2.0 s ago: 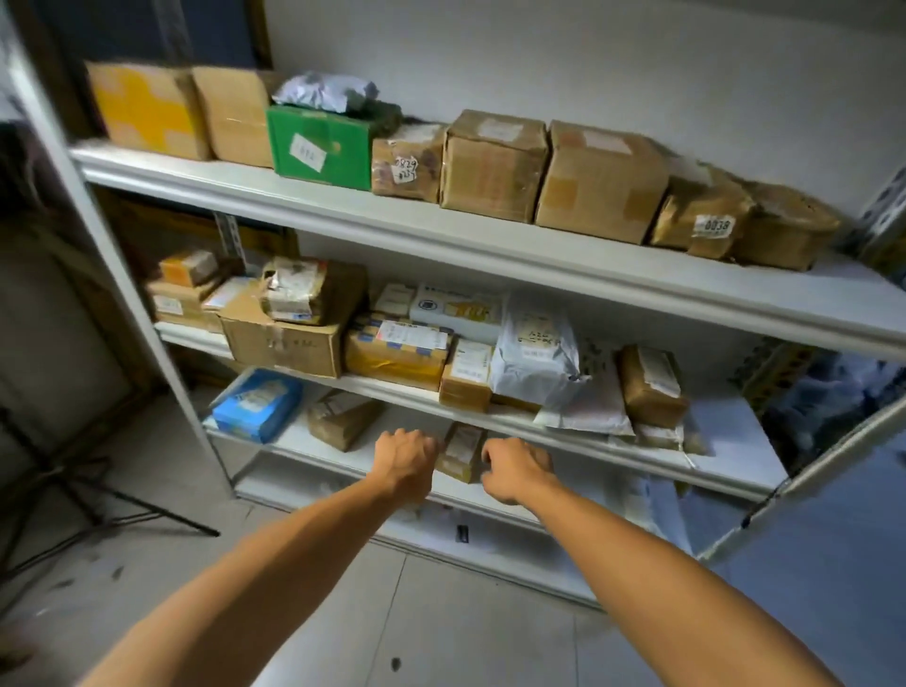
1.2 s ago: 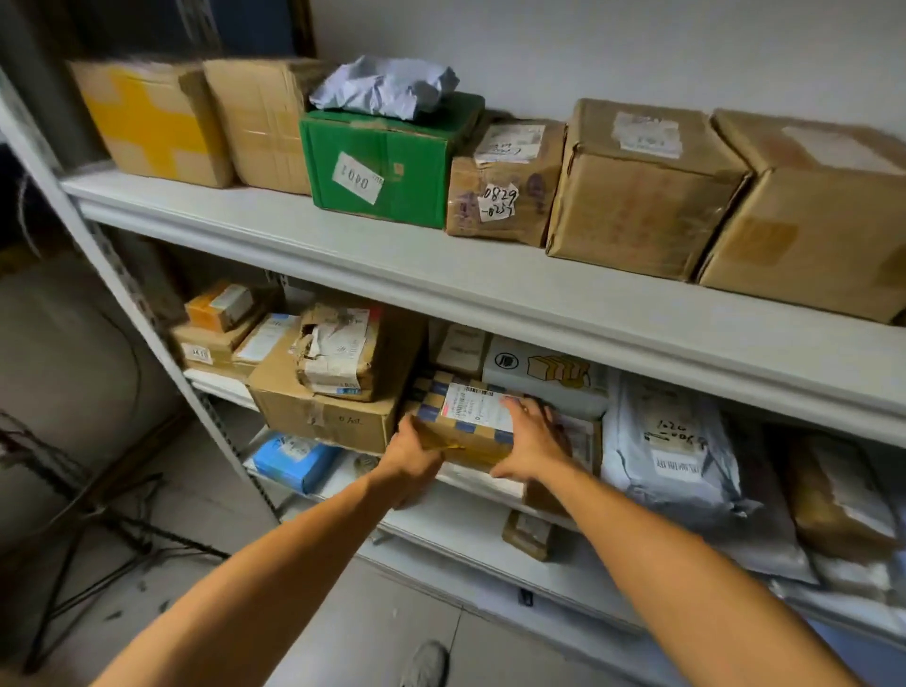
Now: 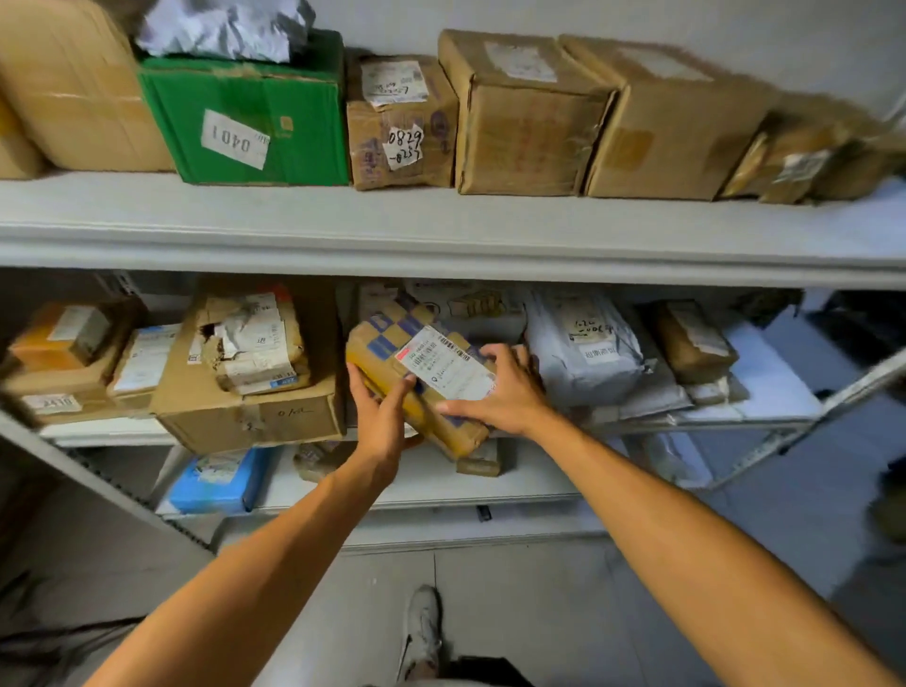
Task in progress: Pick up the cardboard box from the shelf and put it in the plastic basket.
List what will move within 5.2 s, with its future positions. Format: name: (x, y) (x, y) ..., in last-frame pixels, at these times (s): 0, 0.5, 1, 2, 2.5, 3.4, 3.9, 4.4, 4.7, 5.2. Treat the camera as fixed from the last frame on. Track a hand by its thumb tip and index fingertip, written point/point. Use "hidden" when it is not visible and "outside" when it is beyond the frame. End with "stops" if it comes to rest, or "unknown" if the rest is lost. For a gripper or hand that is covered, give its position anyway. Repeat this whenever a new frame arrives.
blue checkered cardboard box: (425, 375) (543, 541) outside hidden hidden outside outside outside outside hidden
left hand: (412, 374)/(354, 357) (500, 482)/(508, 443) (756, 630)/(798, 591) unknown
right hand: (441, 408)/(479, 359) (557, 483)/(551, 465) (836, 668)/(819, 644) unknown

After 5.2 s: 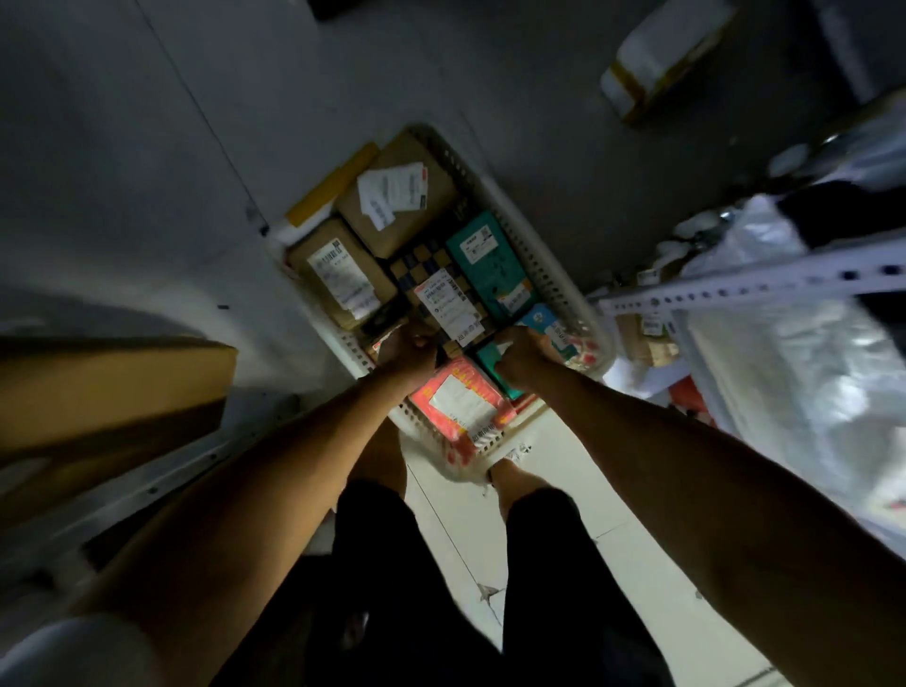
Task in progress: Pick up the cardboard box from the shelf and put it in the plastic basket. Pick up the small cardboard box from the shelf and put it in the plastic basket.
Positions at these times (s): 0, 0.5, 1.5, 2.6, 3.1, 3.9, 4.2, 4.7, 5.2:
left hand: (424, 343)/(436, 337) (613, 485)/(595, 447) outside outside outside outside outside outside outside
right hand: (495, 355)/(498, 343) (729, 534)/(712, 466) outside outside outside outside outside outside outside

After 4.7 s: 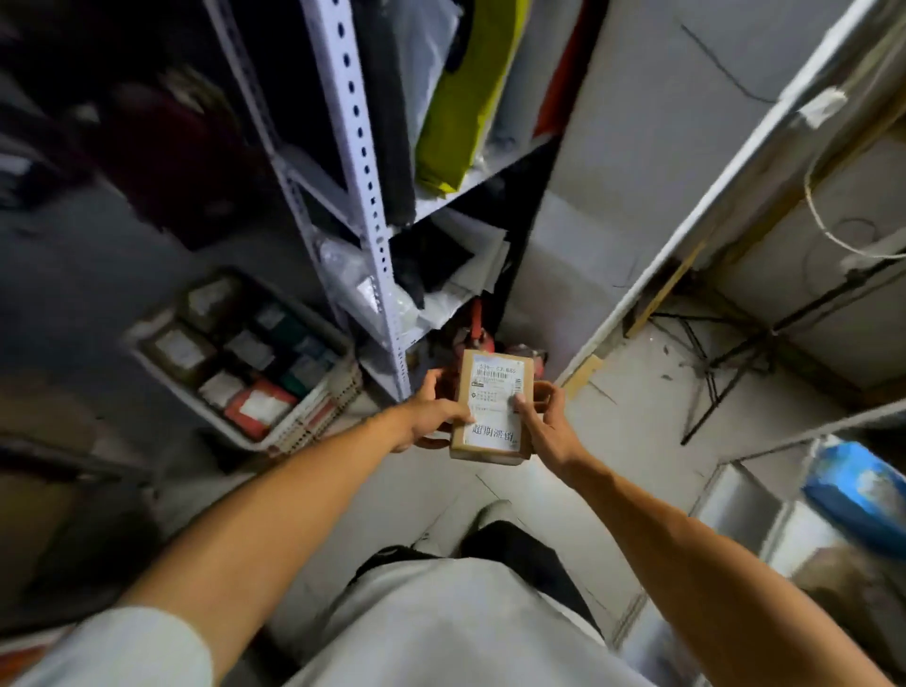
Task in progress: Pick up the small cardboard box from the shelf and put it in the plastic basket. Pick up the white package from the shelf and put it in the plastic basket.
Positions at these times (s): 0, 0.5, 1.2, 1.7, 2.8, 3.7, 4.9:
small cardboard box with large white label: (494, 405) (340, 392) (274, 356) (241, 334) (278, 316) (233, 273) hidden
left hand: (470, 423)/(453, 378) (328, 416)/(304, 399) (265, 376)/(238, 363) (222, 346)/(209, 336) (274, 321)/(267, 313) (240, 310)/(238, 301) (578, 437)/(596, 448)
right hand: (514, 398)/(527, 389) (348, 373)/(360, 358) (275, 350)/(289, 326) (239, 333)/(268, 316) (287, 321)/(293, 302) (270, 297)/(272, 294) (635, 565)/(637, 550)

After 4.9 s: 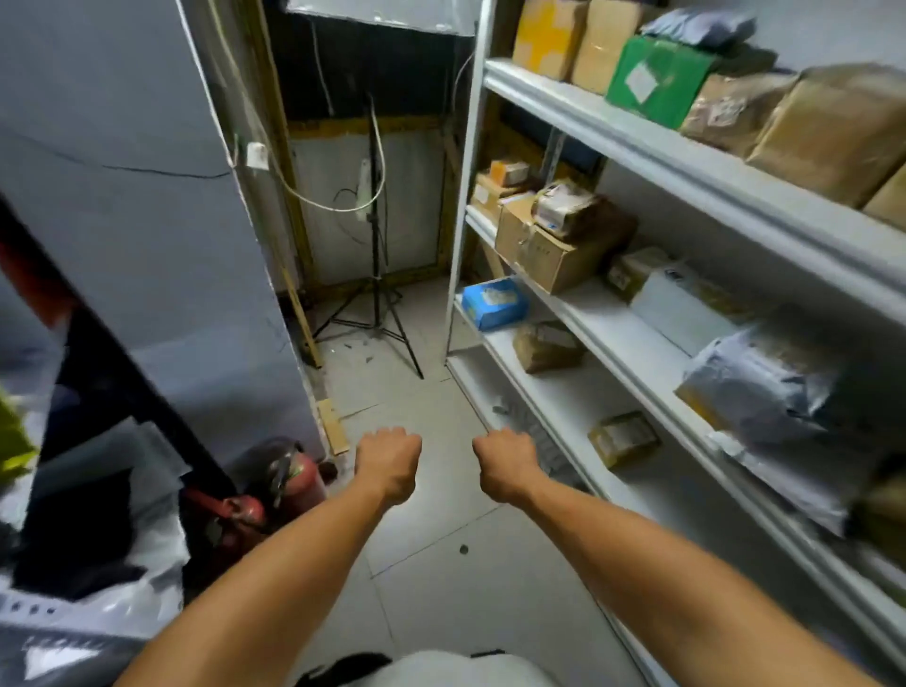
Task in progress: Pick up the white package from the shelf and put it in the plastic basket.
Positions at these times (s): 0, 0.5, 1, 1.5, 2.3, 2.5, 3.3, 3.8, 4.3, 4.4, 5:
small cardboard box numbered 0461: (637, 271) (637, 271) (637, 271) (637, 271) (635, 263) (628, 263) (630, 258) (614, 265) (594, 299) (588, 306) (548, 316)
left hand: (393, 461)/(407, 450) (527, 368)/(537, 365) (567, 301)/(578, 289) (607, 290)/(629, 253) (629, 277)/(627, 259) (617, 285)/(617, 267) (609, 269)/(606, 265) (599, 275)/(590, 265) (578, 282)/(569, 286) (573, 291)/(569, 301) (518, 320)/(547, 287)
right hand: (498, 464)/(488, 457) (581, 399)/(583, 388) (607, 333)/(607, 326) (611, 312)/(614, 306) (606, 304)/(611, 308) (608, 304)/(613, 293) (606, 262)/(640, 261) (596, 270)/(606, 269) (612, 303)/(612, 310) (612, 309)/(604, 318) (576, 297)/(566, 306)

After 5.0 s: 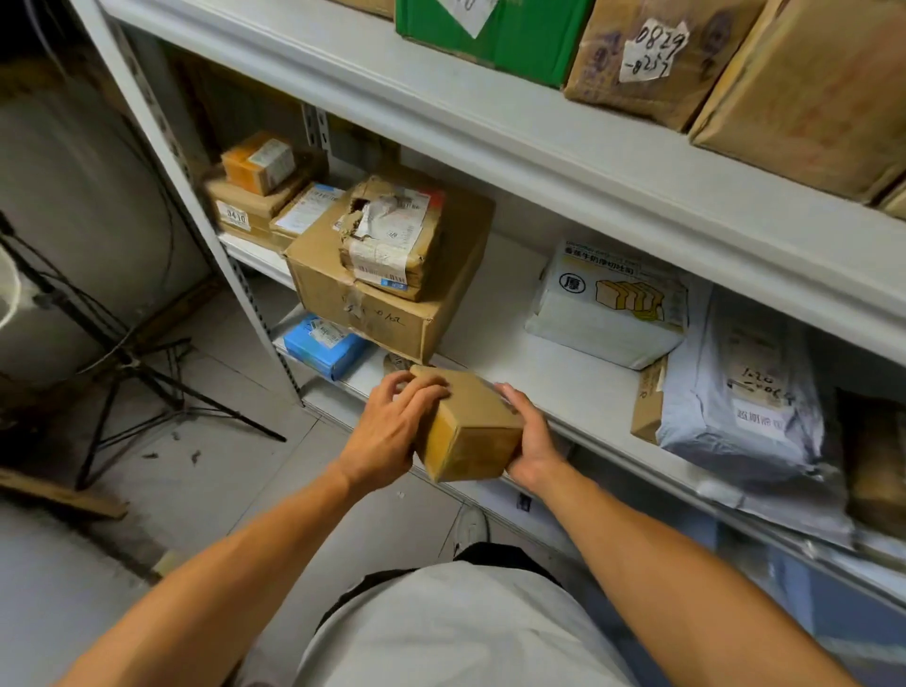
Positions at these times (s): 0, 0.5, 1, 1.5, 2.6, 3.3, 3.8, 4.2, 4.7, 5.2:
small cardboard box numbered 0461: (464, 424) (440, 432) (453, 391) (486, 323) (498, 293) stops
white carton with toast picture: (610, 302) (610, 302) (610, 302) (610, 302) (614, 311) (619, 319) (560, 389) (548, 406) (480, 411) (469, 456)
left hand: (425, 449)/(449, 389) (419, 411)/(428, 432) (425, 359)/(442, 391) (473, 355)/(469, 345) (585, 320)/(550, 287) (622, 346)/(615, 334) (535, 363)/(539, 387) (499, 394)/(510, 378) (421, 410)/(447, 417) (407, 449)/(440, 407)
right hand: (496, 387)/(481, 395) (510, 383)/(466, 426) (494, 394)/(469, 411) (474, 365)/(480, 353) (600, 325)/(577, 362) (652, 327)/(596, 334) (620, 425)/(551, 418) (596, 469)/(550, 432) (524, 474)/(508, 421) (515, 518)/(504, 456)

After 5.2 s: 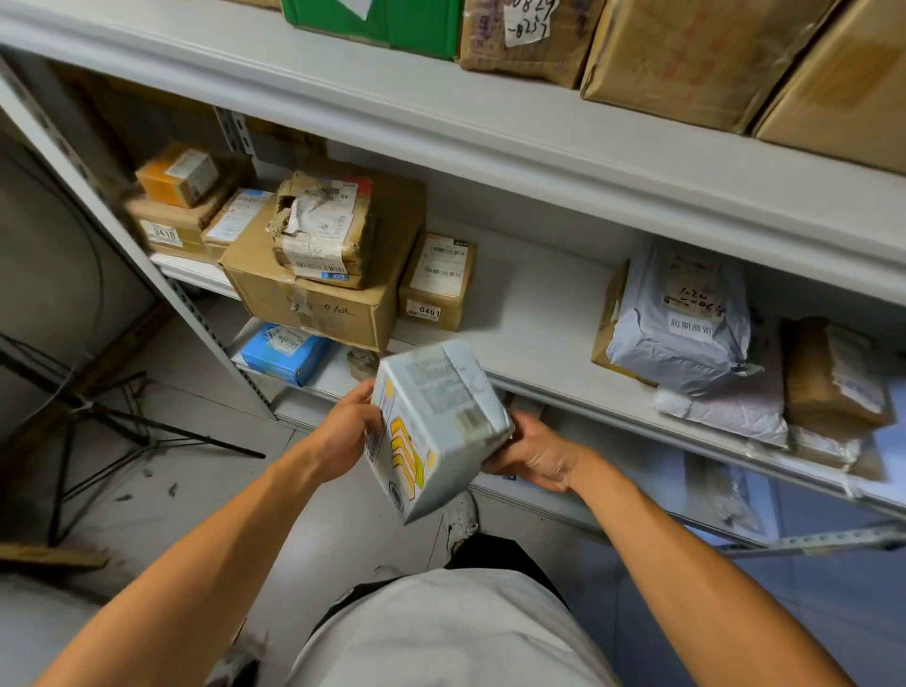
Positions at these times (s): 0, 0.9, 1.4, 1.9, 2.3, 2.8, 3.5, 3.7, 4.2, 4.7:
white carton with toast picture: (435, 429) (448, 456) (465, 415) (519, 336) (506, 317) (515, 271) (498, 289) stops
white plastic-wrapped package: (684, 314) (684, 314) (684, 314) (684, 314) (684, 314) (684, 314) (697, 321) (691, 332) (657, 385) (587, 656)
left hand: (373, 432)/(399, 387) (368, 407)/(380, 390) (418, 362)/(413, 336) (490, 388)/(492, 301) (479, 354)/(494, 281) (535, 315)/(533, 291) (682, 320)/(640, 327) (679, 333)/(645, 345) (664, 447)/(621, 416) outside
right hand: (484, 476)/(465, 422) (478, 449)/(460, 428) (514, 428)/(480, 404) (575, 341)/(531, 334) (545, 299)/(544, 296) (588, 317)/(591, 298) (711, 344)/(706, 346) (712, 363)/(704, 358) (690, 389)/(639, 388) (621, 675)/(561, 627)

